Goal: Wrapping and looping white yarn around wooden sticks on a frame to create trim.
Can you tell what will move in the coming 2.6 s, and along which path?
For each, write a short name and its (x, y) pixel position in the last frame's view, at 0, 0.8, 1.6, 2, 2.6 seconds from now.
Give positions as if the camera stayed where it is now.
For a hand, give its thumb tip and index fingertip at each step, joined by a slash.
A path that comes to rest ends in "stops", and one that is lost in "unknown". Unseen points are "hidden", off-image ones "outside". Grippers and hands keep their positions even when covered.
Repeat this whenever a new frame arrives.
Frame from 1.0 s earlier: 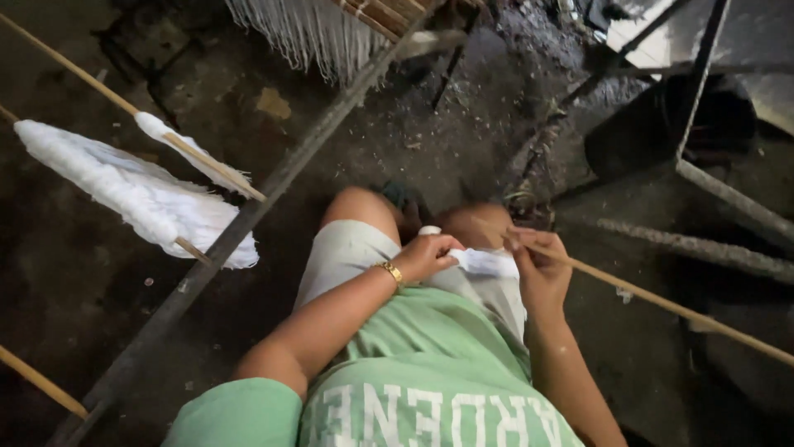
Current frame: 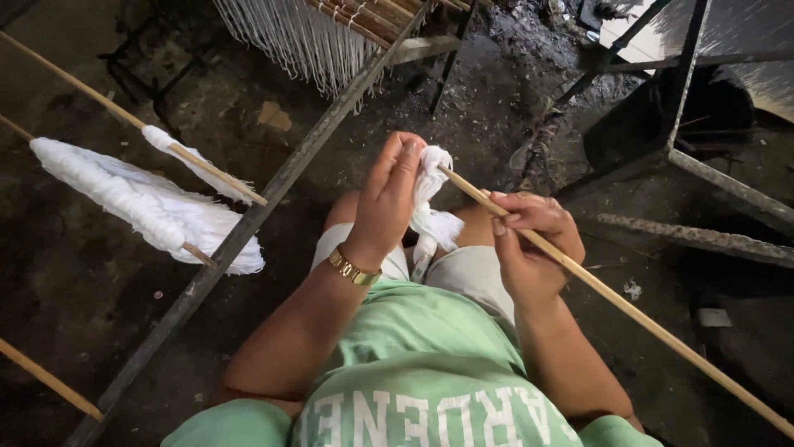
long wooden stick: (617, 299) (595, 251) (448, 129) (309, 99) (382, 91)
small white yarn bundle: (429, 201) (449, 179) (360, 165) (416, 181) (456, 154)
left hand: (409, 144)/(425, 156) (447, 160)/(445, 136) (249, 88)/(260, 72) (266, 77)/(281, 46) (435, 115)/(427, 93)
right hand: (491, 215)/(512, 226) (501, 190)/(520, 188) (662, 177)/(664, 180) (543, 190)/(543, 173) (498, 97)/(481, 95)

